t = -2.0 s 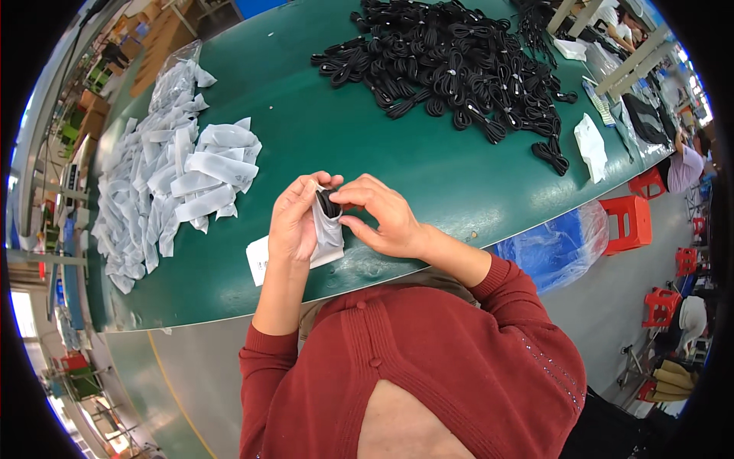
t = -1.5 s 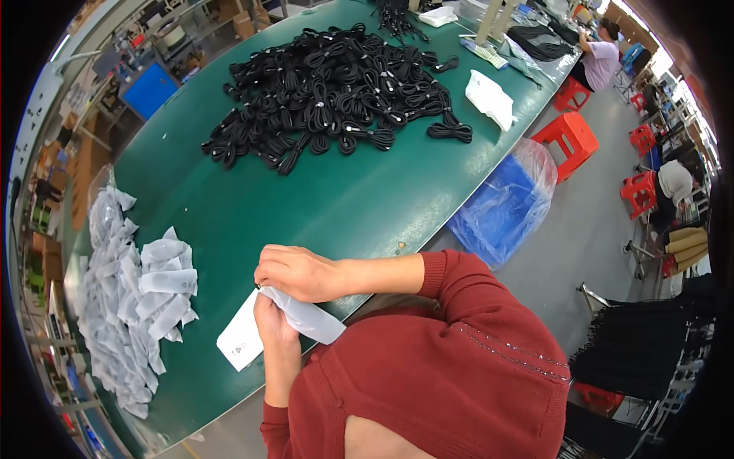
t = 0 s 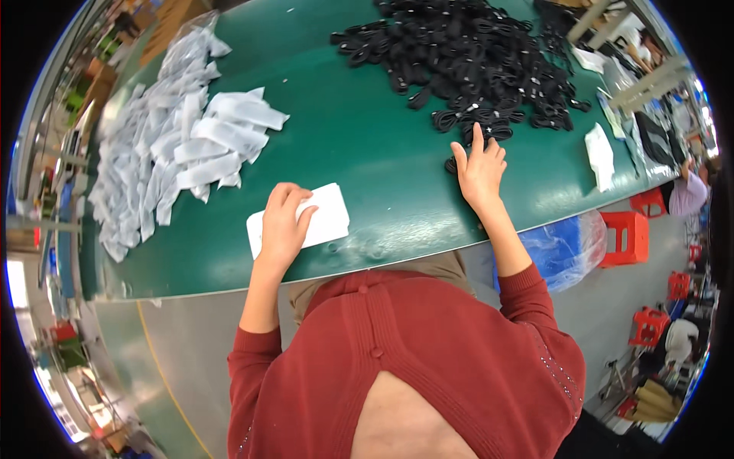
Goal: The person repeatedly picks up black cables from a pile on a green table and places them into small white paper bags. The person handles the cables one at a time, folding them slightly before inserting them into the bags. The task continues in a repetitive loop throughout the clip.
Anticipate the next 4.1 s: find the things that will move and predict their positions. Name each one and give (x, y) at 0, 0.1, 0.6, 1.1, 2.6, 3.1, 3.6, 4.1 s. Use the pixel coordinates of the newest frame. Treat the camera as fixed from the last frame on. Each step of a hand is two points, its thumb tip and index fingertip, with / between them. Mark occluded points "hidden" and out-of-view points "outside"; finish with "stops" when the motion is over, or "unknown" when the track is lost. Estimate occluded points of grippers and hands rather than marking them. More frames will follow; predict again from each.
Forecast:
coiled black cable: (452, 166) (452, 166) (431, 205) (381, 194) (348, 217) (310, 187) hidden hidden
small translucent white bag: (319, 216) (319, 216) (282, 225) (280, 226) (327, 219) (314, 201) (256, 128) (232, 135)
coiled black cable: hidden hidden (415, 131) (415, 131) (415, 131) (415, 131) (415, 131) (403, 142)
small translucent white bag: hidden hidden hidden hidden hidden (304, 231) (304, 231) (288, 227)
left hand: (312, 207)/(307, 196) (312, 210)/(308, 200) (334, 223)/(329, 216) (326, 223)/(323, 218) (325, 207)/(320, 206) (297, 159)/(307, 163) (204, 141)/(203, 135) (345, 218)/(338, 215)
right hand: (453, 145)/(478, 127) (443, 155)/(460, 131) (439, 204)/(433, 185) (383, 208)/(383, 185) (340, 211)/(351, 201) (318, 196)/(322, 171) (393, 119)/(391, 109) (419, 151)/(419, 138)

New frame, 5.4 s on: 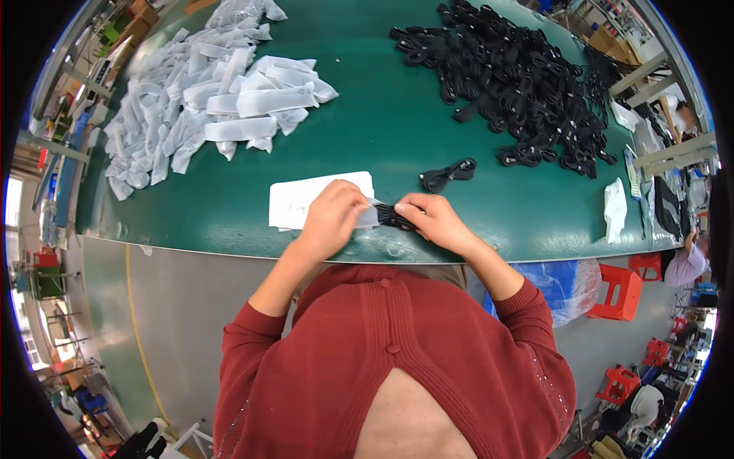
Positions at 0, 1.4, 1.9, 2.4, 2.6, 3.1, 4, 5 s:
small translucent white bag: (358, 215) (259, 120) stops
coiled black cable: (447, 174) (447, 180) (391, 191) (390, 181) (377, 191) (387, 203) hidden hidden
small translucent white bag: (298, 201) (301, 202) (297, 200) (294, 200) (339, 194) (352, 198) (331, 116) (356, 125)
left hand: (362, 207)/(360, 202) (362, 216)/(363, 202) (355, 198)/(351, 194) (345, 184)/(343, 182) (343, 182)/(341, 180) (355, 200)/(353, 196) (225, 103)/(230, 101) (189, 99)/(184, 98)
right hand: (398, 208)/(400, 216) (461, 189)/(457, 167) (411, 190)/(401, 182) (398, 193)/(393, 168) (393, 202)/(381, 181) (388, 194)/(379, 192) (361, 80)/(353, 74) (377, 113)/(374, 113)

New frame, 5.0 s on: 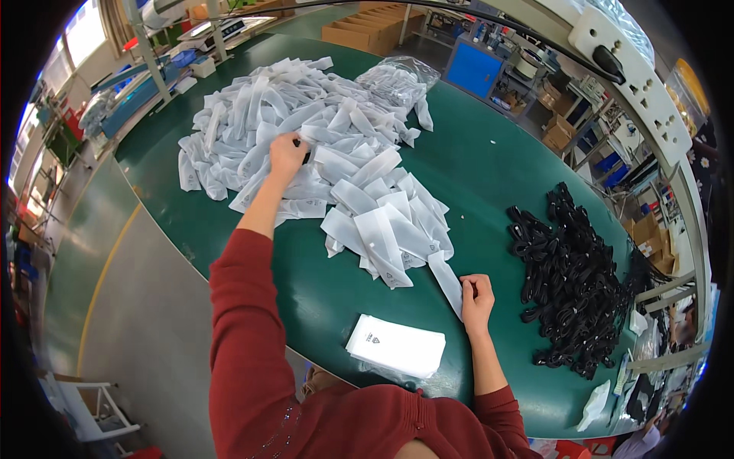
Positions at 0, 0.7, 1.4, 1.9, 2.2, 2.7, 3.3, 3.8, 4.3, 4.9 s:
small translucent white bag: (447, 285) (475, 316) stops
coiled black cable: (303, 150) (376, 258) hidden hidden hidden hidden hidden hidden hidden hidden
small translucent white bag: (333, 162) (412, 284) (444, 321) (368, 139) hidden hidden hidden hidden hidden hidden
coiled black cable: hidden hidden hidden hidden hidden hidden (543, 307) (530, 312) (454, 378) (453, 386)
small translucent white bag: (397, 345) (397, 345) (397, 345) (397, 345) (397, 345) (402, 356) (415, 362) (382, 346) (414, 362) (427, 377)
left hand: (304, 144)/(298, 137) (376, 272)/(390, 251) (442, 288)/(444, 286) (354, 90)/(347, 71) (384, 367)/(436, 326) (385, 378)/(416, 350) (414, 361)/(421, 355) (423, 368)/(425, 363) (424, 361)/(423, 359) (435, 375)/(436, 375)
right hand: (467, 281)/(464, 280) (409, 292)/(422, 262) (448, 305)/(450, 296) (532, 259)/(549, 253) (542, 248)/(563, 237) (529, 268)/(543, 257) (537, 302)/(546, 302) (524, 330)/(528, 318) (454, 388)/(462, 372) (451, 383)/(449, 373)

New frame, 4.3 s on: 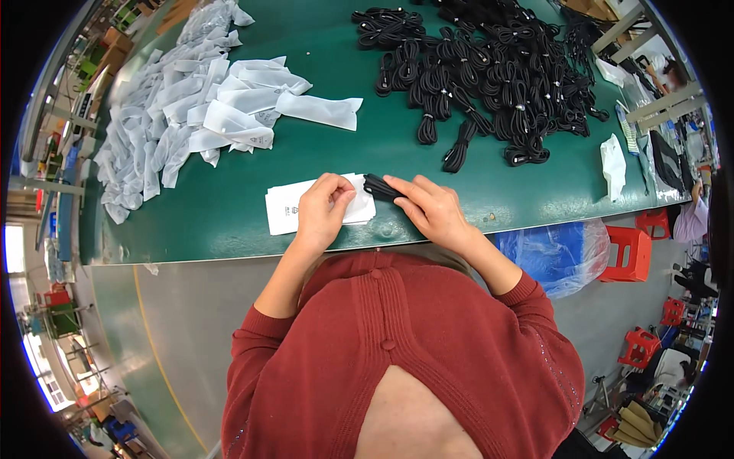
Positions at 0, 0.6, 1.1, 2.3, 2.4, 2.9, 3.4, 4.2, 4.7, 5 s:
small translucent white bag: (346, 201) (357, 206) (258, 123) (286, 129) stops
coiled black cable: (459, 147) (459, 147) hidden (393, 210) (389, 198) (355, 166) hidden hidden hidden hidden
small translucent white bag: hidden hidden (319, 204) (315, 176) (346, 190) (341, 178) (251, 98) stops
coiled black cable: (428, 124) (428, 124) (428, 124) (428, 124) (428, 124) (428, 124) (434, 130) (386, 197) (394, 220) (380, 203)
small translucent white bag: hidden hidden hidden (283, 210) (283, 210) (283, 210) (283, 210) (301, 208) (354, 215) (350, 202)
left hand: (350, 193)/(347, 192) (358, 197)/(354, 195) (210, 105)/(209, 99) (363, 209)/(362, 204) (357, 201)/(355, 195) (329, 162)/(328, 161) (353, 198)/(352, 184) (351, 206)/(351, 202) (356, 212)/(355, 209) (352, 197)/(349, 193)
right hand: (398, 202)/(388, 177) (385, 197)/(376, 188) (429, 146)/(442, 124) (392, 207)/(387, 197) (382, 204)/(377, 192) (365, 176)/(369, 150) (434, 146)/(444, 136) (407, 210)/(398, 194) (394, 214)/(382, 212) (375, 215)/(361, 188)

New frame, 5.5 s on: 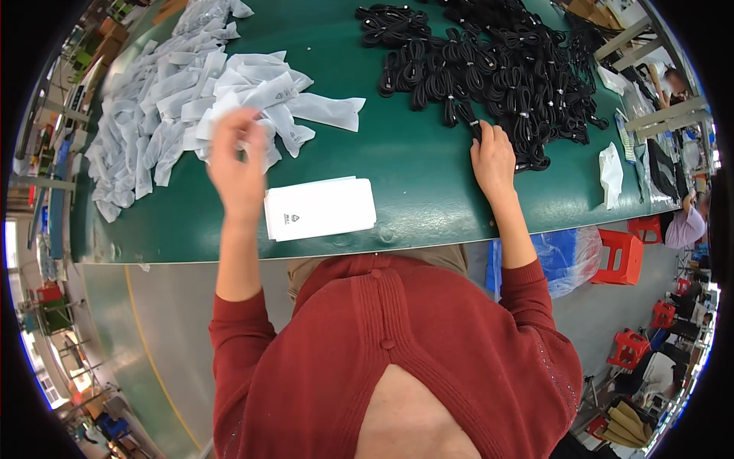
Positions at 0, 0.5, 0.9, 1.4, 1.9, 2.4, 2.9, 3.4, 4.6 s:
small translucent white bag: (229, 124) (233, 156) stops
coiled black cable: (473, 120) (411, 177) (381, 210) (390, 211) hidden hidden hidden hidden hidden
small translucent white bag: (320, 209) (300, 212) (350, 211) (357, 207) (255, 119) (239, 110) (239, 110) (239, 110) hidden
coiled black cable: (451, 104) (451, 104) (451, 104) (451, 104) (436, 128) (428, 141) (390, 208) (390, 213) hidden
small translucent white bag: hidden hidden hidden hidden (319, 210) (300, 212) (346, 207) (354, 208) (270, 102)
left hand: (257, 125)/(255, 115) (356, 209)/(353, 206) (351, 206)/(349, 203) (354, 209)/(351, 205) (212, 110)/(212, 99) (363, 214)/(360, 208) (346, 204)/(344, 203) (354, 214)/(351, 211) (353, 206)/(345, 189)
right hand: (474, 140)/(482, 119) (422, 190)/(414, 162) (407, 220)/(389, 203) (387, 211)/(378, 202) (412, 119)/(419, 97) (445, 147)/(439, 139) (402, 214)/(393, 199) (390, 192)/(384, 211) (424, 115)/(437, 98)

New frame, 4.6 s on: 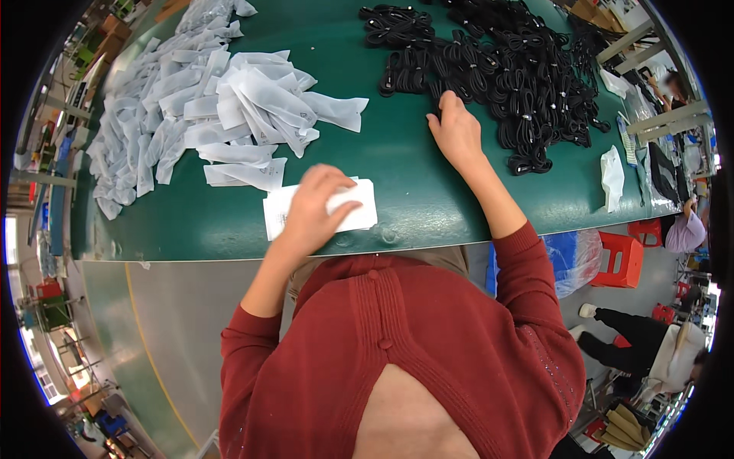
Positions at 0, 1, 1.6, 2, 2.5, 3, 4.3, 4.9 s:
coiled black cable: (439, 94) (399, 216) hidden hidden hidden hidden hidden hidden
small translucent white bag: (300, 209) (356, 213) (273, 112) (291, 119) stops
coiled black cable: hidden (451, 88) (450, 84) (428, 115) (396, 208) (394, 216) (368, 202) (435, 160)
small translucent white bag: hidden hidden (322, 208) (301, 209) (350, 206) (360, 219) (345, 192) (355, 187)
left hand: (356, 205)/(349, 188) (360, 212)/(357, 208) (225, 96)/(222, 89) (364, 212)/(360, 203) (347, 201)/(346, 199) (360, 211)/(359, 209) (339, 188)/(334, 186) (351, 184)/(347, 180)
right hand: (429, 117)/(442, 100) (403, 221)/(395, 206) (439, 92)/(455, 82) (436, 126)/(440, 126) (416, 208)/(414, 208) (398, 215)/(391, 205) (384, 204)/(390, 199) (429, 179)/(446, 143)

